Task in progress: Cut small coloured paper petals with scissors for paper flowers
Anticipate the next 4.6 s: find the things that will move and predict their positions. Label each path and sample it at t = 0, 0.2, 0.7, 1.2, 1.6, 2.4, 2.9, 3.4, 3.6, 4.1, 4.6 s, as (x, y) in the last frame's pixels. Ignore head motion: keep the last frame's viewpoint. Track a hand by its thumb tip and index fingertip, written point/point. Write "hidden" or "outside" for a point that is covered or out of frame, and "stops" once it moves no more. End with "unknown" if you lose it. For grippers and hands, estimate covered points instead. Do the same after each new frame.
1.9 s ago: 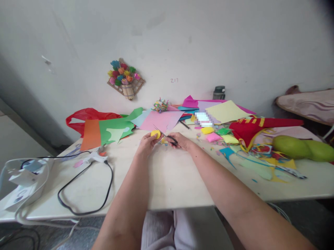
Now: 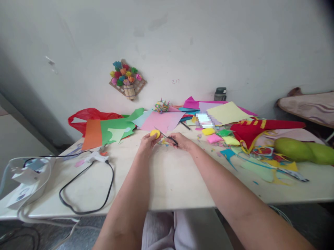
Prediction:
black-handled scissors: (169, 138) (168, 137) (170, 136) (172, 132) (179, 129) (168, 135) (166, 136) (176, 128) (174, 133) (173, 130) (172, 130)
bright yellow paper petal: (155, 133) (154, 133) (148, 131) (146, 137) hidden hidden hidden (143, 143) stops
small pale yellow paper piece: hidden hidden hidden hidden hidden hidden hidden (170, 133) (168, 135) (163, 132) (163, 132)
left hand: (157, 134)/(158, 133) (157, 133)/(158, 132) (147, 128)/(148, 131) (142, 135)/(142, 136) (147, 136)/(147, 136) (160, 141)/(158, 141) (160, 141)/(158, 140) (163, 136)/(162, 136) (165, 136)/(165, 137) (160, 135)/(161, 135) (163, 133)/(160, 135)
right hand: (164, 140)/(168, 142) (164, 140)/(169, 142) (167, 137)/(170, 140) (169, 133)/(172, 136) (173, 131)/(177, 129) (172, 140)/(171, 136) (172, 140)/(170, 136) (172, 134)/(174, 130) (171, 137)/(172, 132) stops

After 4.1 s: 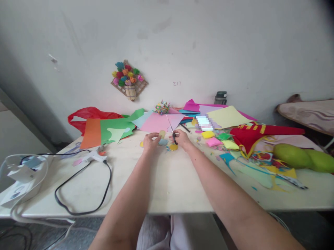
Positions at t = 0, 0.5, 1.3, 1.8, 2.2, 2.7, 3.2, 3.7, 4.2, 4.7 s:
black-handled scissors: (173, 132) (172, 132) (173, 134) (171, 133) (168, 137) stops
small pale yellow paper piece: (162, 134) (163, 134) (164, 138) (161, 136) (156, 133) stops
left hand: (160, 136)/(160, 137) (162, 135)/(160, 137) (165, 138)/(162, 140) (163, 137)/(161, 138) (157, 134)/(156, 135) stops
right hand: (170, 139)/(172, 133) (169, 138)/(172, 135) (167, 135)/(171, 132) (167, 136)/(170, 133) (163, 138)/(167, 138) (163, 140)/(167, 140) (164, 138)/(167, 142) stops

